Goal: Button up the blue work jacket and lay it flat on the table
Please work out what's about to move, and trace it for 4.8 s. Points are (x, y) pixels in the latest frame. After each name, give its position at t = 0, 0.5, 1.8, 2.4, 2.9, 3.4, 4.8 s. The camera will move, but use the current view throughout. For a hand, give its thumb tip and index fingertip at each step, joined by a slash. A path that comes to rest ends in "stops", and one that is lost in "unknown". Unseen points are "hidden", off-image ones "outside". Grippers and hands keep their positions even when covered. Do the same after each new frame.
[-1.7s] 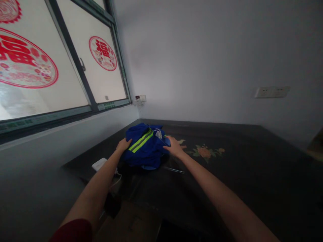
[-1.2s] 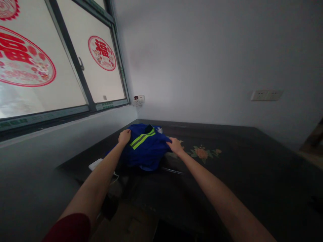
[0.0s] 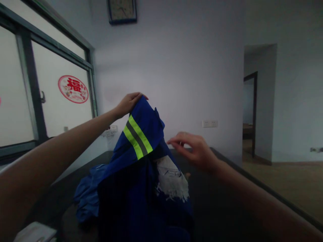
dark blue work jacket with reflective stripes: (144, 178) (141, 176) (159, 162) (161, 177) (166, 159) (169, 148) (177, 175)
left hand: (144, 93)/(148, 101) (141, 93)/(148, 101) (109, 65)/(105, 70) (84, 71)/(83, 72) unknown

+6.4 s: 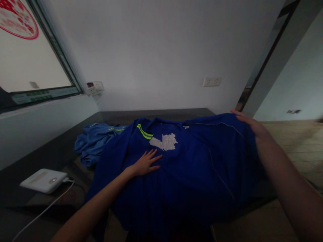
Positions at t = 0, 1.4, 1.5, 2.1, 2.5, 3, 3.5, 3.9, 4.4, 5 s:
dark blue work jacket with reflective stripes: (172, 171) (163, 172) (164, 172) (160, 173) (157, 172) (159, 171) (162, 170) (162, 173) stops
left hand: (160, 168)/(162, 156) (158, 153)/(161, 150) (159, 151)/(161, 149) (159, 154)/(164, 150) (152, 151)/(154, 146) (155, 152)/(158, 144) (156, 153)/(159, 146) (156, 153)/(160, 147) (156, 155)/(160, 147) (156, 149)/(161, 147)

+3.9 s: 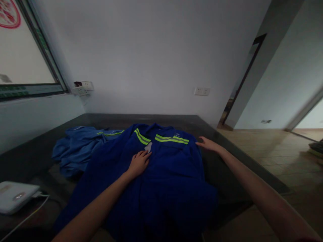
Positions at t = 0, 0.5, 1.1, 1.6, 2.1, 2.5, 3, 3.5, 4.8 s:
dark blue work jacket with reflective stripes: (154, 180) (154, 180) (157, 179) (152, 178) (152, 178) (153, 179) (154, 178) (156, 178) (162, 177)
left hand: (148, 159)/(152, 152) (148, 161)/(152, 153) (149, 154)/(153, 152) (143, 147)/(143, 146) (140, 151)/(144, 145) (145, 148)/(143, 144) (152, 138)/(150, 141) (155, 139)/(156, 138) (161, 146)/(160, 147)
right hand: (195, 143)/(199, 138) (199, 161)/(191, 153) (182, 142)/(178, 143) (149, 148)/(154, 147) (156, 147)/(156, 148) (160, 145)/(159, 149) (158, 150)/(158, 152) (165, 144)/(164, 147) (164, 144)/(166, 143)

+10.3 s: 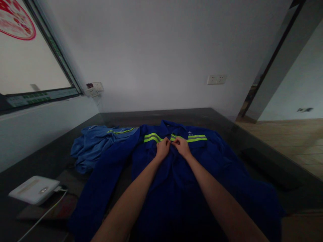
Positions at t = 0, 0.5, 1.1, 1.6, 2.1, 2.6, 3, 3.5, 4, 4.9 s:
left hand: (170, 142)/(170, 144) (170, 142)/(170, 144) (169, 142)/(171, 142) (170, 143)/(171, 143) (168, 143)/(170, 141) (166, 144)/(170, 142) (162, 147)/(156, 143) (158, 141)/(158, 141) (159, 138)/(157, 137) (166, 143)/(167, 141)
right hand: (172, 143)/(174, 145) (172, 142)/(174, 143) (173, 142)/(174, 143) (173, 142)/(175, 143) (174, 143)/(173, 144) (177, 142)/(176, 142) (183, 145)/(187, 143) (179, 146)/(183, 145) (181, 139)/(181, 138) (168, 150)/(172, 146)

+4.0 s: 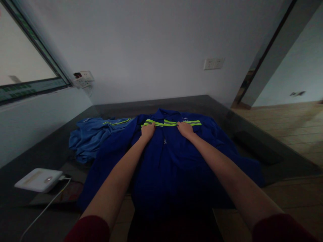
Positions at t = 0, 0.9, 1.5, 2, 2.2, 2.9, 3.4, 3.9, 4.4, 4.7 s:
left hand: (155, 127)/(154, 126) (162, 131)/(164, 128) (162, 137)/(161, 136) (167, 131)/(166, 132) stops
right hand: (177, 127)/(178, 126) (164, 137)/(168, 133) (162, 132)/(161, 130) (170, 133)/(169, 130) (172, 131)/(170, 129) (171, 137)/(168, 132) (172, 135)/(169, 131) (172, 133)/(169, 131) (173, 133)/(169, 131) (171, 130)/(168, 132)

